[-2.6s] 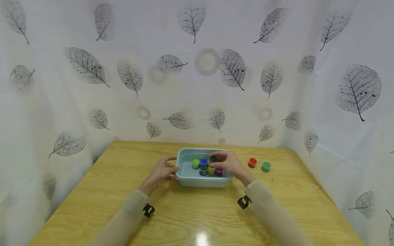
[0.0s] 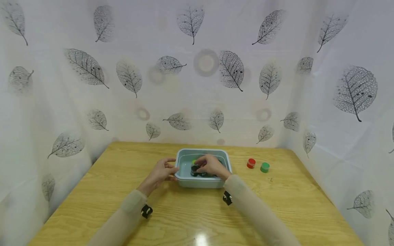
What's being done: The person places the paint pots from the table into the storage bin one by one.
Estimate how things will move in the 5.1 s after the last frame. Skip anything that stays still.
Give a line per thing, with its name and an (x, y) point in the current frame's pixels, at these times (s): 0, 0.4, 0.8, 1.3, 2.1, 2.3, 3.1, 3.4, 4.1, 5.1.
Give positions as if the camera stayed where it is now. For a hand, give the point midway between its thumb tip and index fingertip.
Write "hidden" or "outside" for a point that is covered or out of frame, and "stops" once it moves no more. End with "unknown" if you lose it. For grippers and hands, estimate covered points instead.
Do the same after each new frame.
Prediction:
green paint pot: (265, 167) (265, 167) (265, 167) (265, 167) (265, 167) (265, 167) (264, 167) (264, 167) (261, 167) (239, 165)
right hand: (195, 168) (201, 165) (208, 163) (224, 160) (251, 156) (256, 159) (263, 165) (263, 167) (260, 166) (236, 166)

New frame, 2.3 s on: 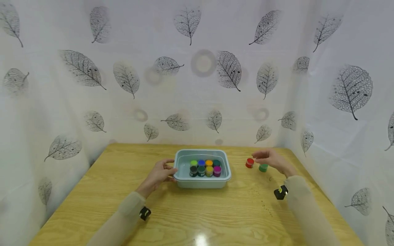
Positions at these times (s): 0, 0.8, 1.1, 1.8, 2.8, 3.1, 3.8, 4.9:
green paint pot: (263, 167) (263, 166) (263, 166) (260, 166) (237, 165) (228, 162) (205, 164) (187, 168)
right hand: (254, 159) (262, 164) (261, 166) (258, 165) (234, 166) (225, 162) (201, 165) (183, 168)

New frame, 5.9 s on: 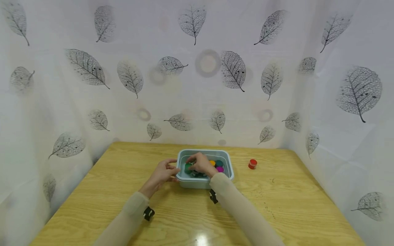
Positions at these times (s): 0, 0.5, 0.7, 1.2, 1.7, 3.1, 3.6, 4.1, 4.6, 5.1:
red paint pot: (252, 164) (252, 164) (252, 164) (252, 164) (252, 164) (252, 164) (254, 164) (253, 165) (252, 165) (243, 162)
right hand: (187, 166) (188, 166) (189, 165) (194, 162) (205, 159) (246, 159) (251, 162) (252, 164) (250, 164) (242, 162)

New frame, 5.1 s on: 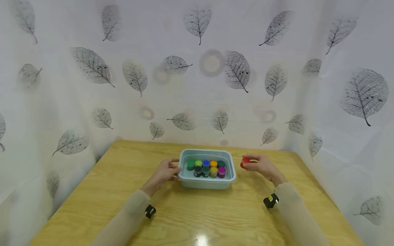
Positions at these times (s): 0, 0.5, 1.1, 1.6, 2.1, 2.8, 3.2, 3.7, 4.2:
red paint pot: (245, 163) (233, 160) (215, 161) (202, 164) (194, 165) (191, 168) (191, 169) stops
right hand: (244, 162) (230, 159) (211, 163) (198, 165) (190, 166) (187, 169) stops

